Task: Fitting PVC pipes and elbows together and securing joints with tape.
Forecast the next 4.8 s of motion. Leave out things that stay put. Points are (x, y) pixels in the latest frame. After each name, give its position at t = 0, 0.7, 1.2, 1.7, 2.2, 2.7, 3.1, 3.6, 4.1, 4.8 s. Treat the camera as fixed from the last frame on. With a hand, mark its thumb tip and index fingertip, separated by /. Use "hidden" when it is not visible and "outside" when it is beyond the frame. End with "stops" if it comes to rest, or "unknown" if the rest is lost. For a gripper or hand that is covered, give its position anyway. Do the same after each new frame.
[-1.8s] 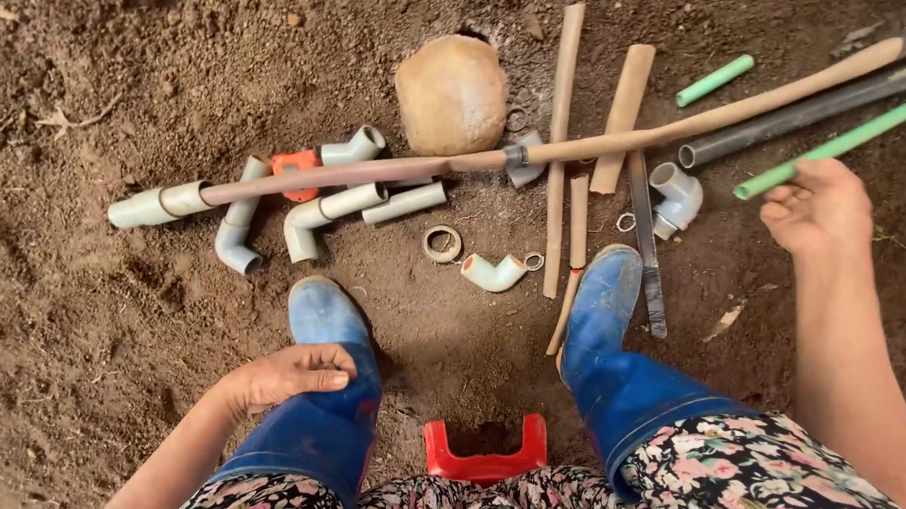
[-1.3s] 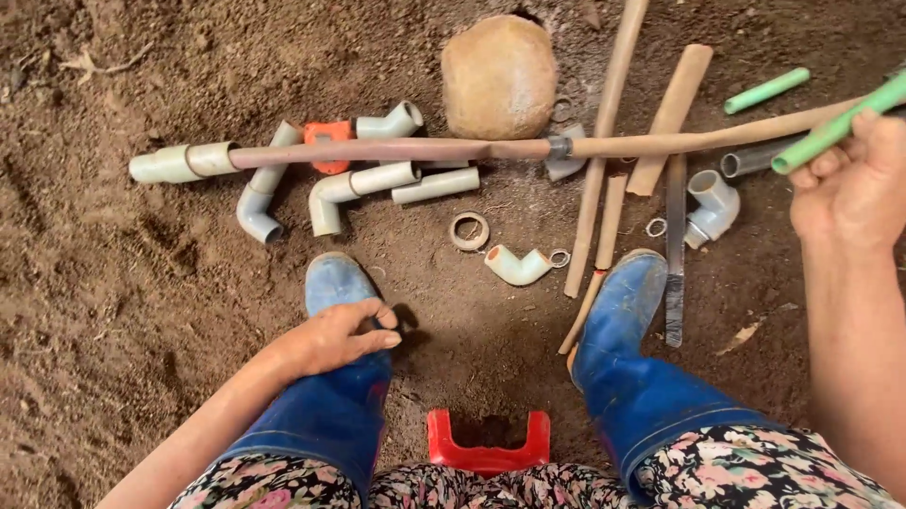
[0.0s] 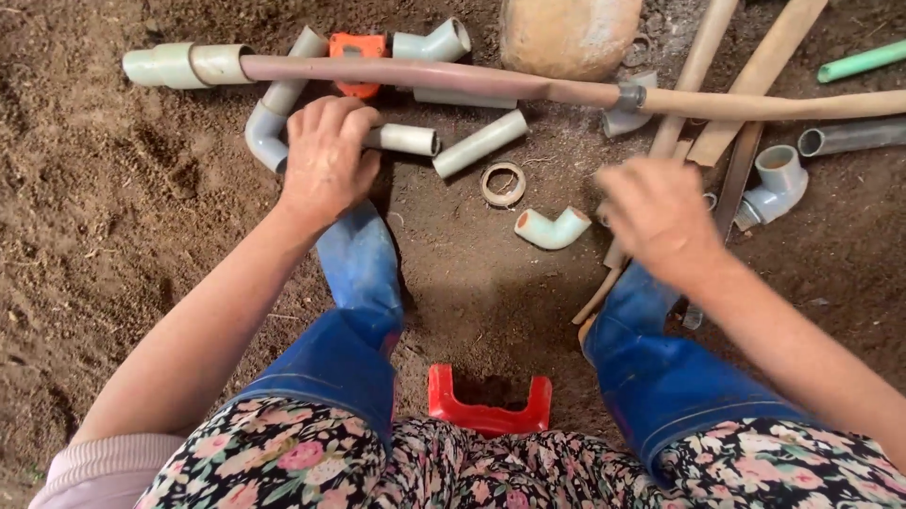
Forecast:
long brown hose with pink end: (595, 95) (578, 111) (567, 124) (599, 172) outside (757, 92) (685, 97) (715, 116) (682, 116) (701, 126)
stepped PVC reducer coupling: (187, 65) (203, 98) (183, 132) (163, 168) (440, 127) (425, 109) (433, 120) (428, 123) (233, 78) (216, 68)
left hand: (369, 147)/(371, 117) (234, 119)/(217, 91) unknown
right hand: (605, 197)/(611, 199) (737, 125)/(752, 111) outside outside outside (714, 146)/(751, 51) (722, 108)/(703, 85) (618, 147)/(612, 115) (650, 145)/(636, 100) (713, 161)/(680, 111)

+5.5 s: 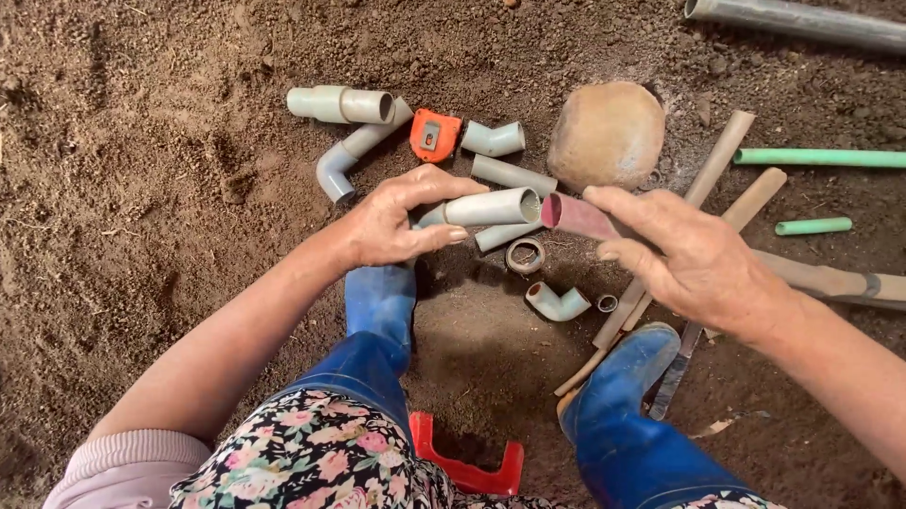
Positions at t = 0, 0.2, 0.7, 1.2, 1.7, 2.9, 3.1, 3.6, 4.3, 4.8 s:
long brown hose with pink end: (736, 260) (736, 257) (714, 258) (719, 266) (720, 273) (699, 281) stops
pale PVC elbow with white pipe: (456, 213) (450, 210) (441, 210) (463, 227) (481, 236) (488, 246) (485, 249) (494, 257) (497, 257) (503, 256)
left hand: (461, 236)/(479, 187) (452, 237)/(476, 186) (449, 235)/(476, 193) (479, 249)/(524, 205) (466, 251)/(525, 218) (498, 279)/(533, 228) (500, 278)/(534, 234) (504, 280)/(538, 241) (508, 280)/(545, 240) (514, 286)/(547, 236)
right hand: (606, 246)/(591, 190) (608, 246)/(590, 189) (592, 268)/(576, 203) (578, 274)/(570, 206) (571, 284)/(570, 226) (549, 287)/(552, 240) (547, 291)/(554, 249) (552, 297)/(561, 249) (546, 287)/(559, 250) (542, 293)/(579, 257)

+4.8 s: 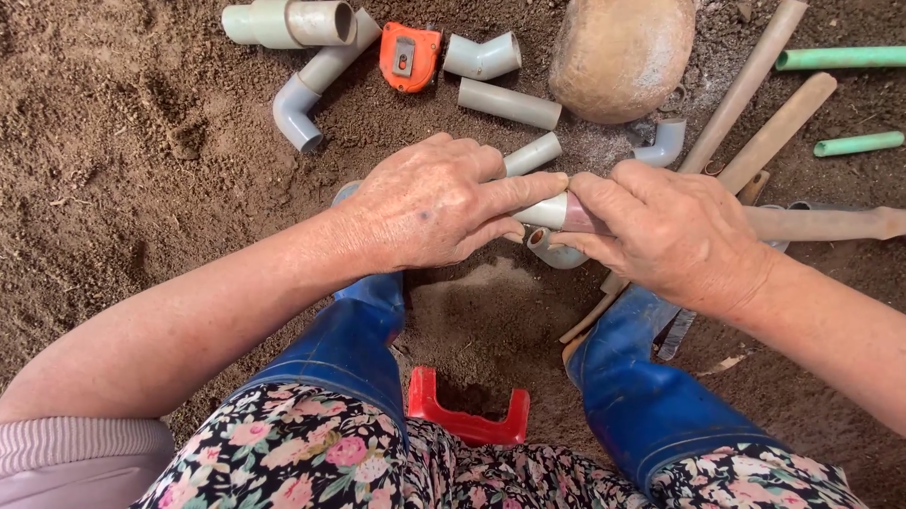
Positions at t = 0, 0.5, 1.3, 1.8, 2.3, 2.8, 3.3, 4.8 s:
long brown hose with pink end: (747, 223) (737, 226) (775, 209) (769, 198) (750, 193) (728, 195) (750, 210) (713, 190)
pale PVC elbow with white pipe: (512, 208) (506, 213) (534, 200) (506, 202) (463, 170) (496, 153) stops
blue-grey PVC elbow with grey pipe: (314, 79) (314, 79) (314, 79) (314, 79) (314, 79) (314, 79) (314, 79) (398, 138)
left hand: (522, 236)/(560, 175) (522, 234)/(543, 186) (554, 226)/(539, 194) (546, 252)/(548, 193) (480, 185)/(506, 129) (533, 215)/(534, 127) (582, 206)/(583, 179) (406, 172)/(424, 90)
right hand: (554, 242)/(598, 197) (547, 241)/(593, 210) (594, 218)/(614, 198) (593, 195)/(595, 192) (583, 200)/(577, 150) (583, 192)/(585, 157) (592, 210)/(620, 197) (627, 195)/(631, 148)

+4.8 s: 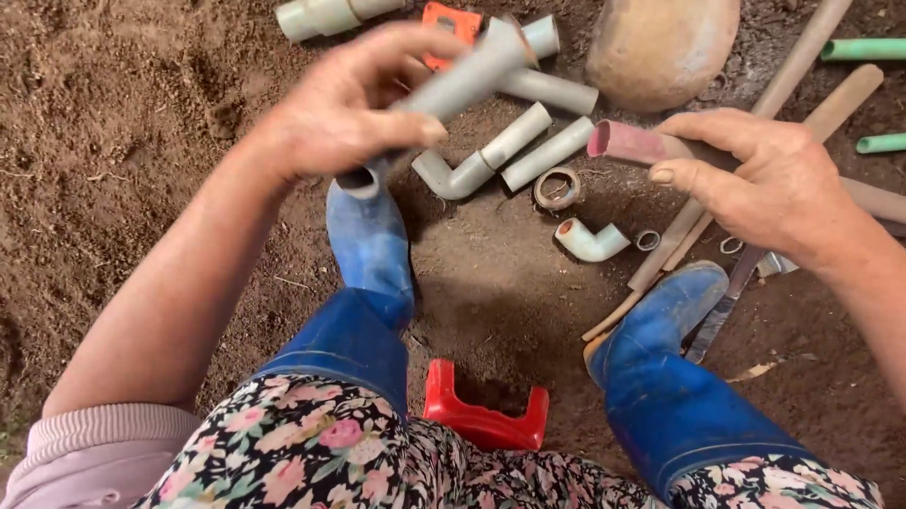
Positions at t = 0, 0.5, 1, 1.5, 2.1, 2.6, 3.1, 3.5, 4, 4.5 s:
long brown hose with pink end: (750, 168) (752, 176) (754, 179) (765, 195) (767, 207) (767, 224) (773, 207) (736, 199) (749, 201) (767, 199)
pale PVC elbow with white pipe: (481, 163) (481, 163) (481, 163) (481, 163) (481, 163) (481, 163) (481, 163) (481, 163) (478, 154) (507, 196)
blue-grey PVC elbow with grey pipe: (432, 102) (492, 148) (508, 145) (513, 161) (517, 170) (524, 189) (512, 179) (345, 71) stops
left hand: (438, 138)/(460, 55) (494, 176)/(541, 121) (482, 160)/(543, 129) (496, 178)/(565, 150) (504, 172)/(570, 165) (484, 207)/(572, 193) (513, 202)/(566, 161) (461, 146)/(452, 147) (465, 173)/(473, 135) (502, 183)/(517, 176)
right hand: (659, 175)/(664, 128) (649, 183)/(646, 140) (637, 187)/(643, 137) (606, 202)/(614, 145) (605, 208)/(616, 158) (589, 225)/(643, 207) (602, 212)/(634, 193) (617, 214)/(624, 164) (620, 219)/(626, 163) (647, 202)/(635, 163)

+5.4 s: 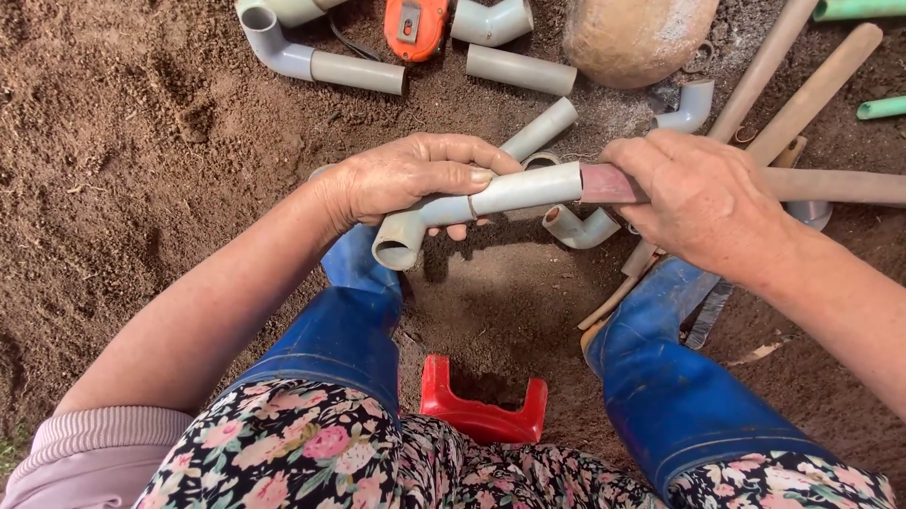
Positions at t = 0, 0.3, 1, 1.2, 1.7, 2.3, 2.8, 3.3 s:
long brown hose with pink end: (757, 185) (756, 186) (745, 181) (741, 186) (863, 143) (821, 155) stops
pale PVC elbow with white pipe: (470, 205) (476, 208) (419, 142) (380, 121) stops
dark hacksaw blade: (712, 308) (712, 308) (712, 308) (712, 308) (712, 308) (712, 308) (712, 308) (750, 238)
left hand: (489, 185)/(520, 179) (507, 185)/(547, 173) (427, 141)/(442, 122) (478, 147)/(474, 122) (463, 179)/(466, 160) (463, 187)/(463, 172) (459, 189)/(460, 173) (455, 197)/(461, 177)
right hand: (599, 191)/(620, 163) (589, 193)/(611, 164) (597, 214)/(604, 149) (599, 216)/(601, 161) (689, 111)/(739, 29) (647, 223)/(681, 222) (694, 192)/(696, 189) (618, 264)/(648, 258)

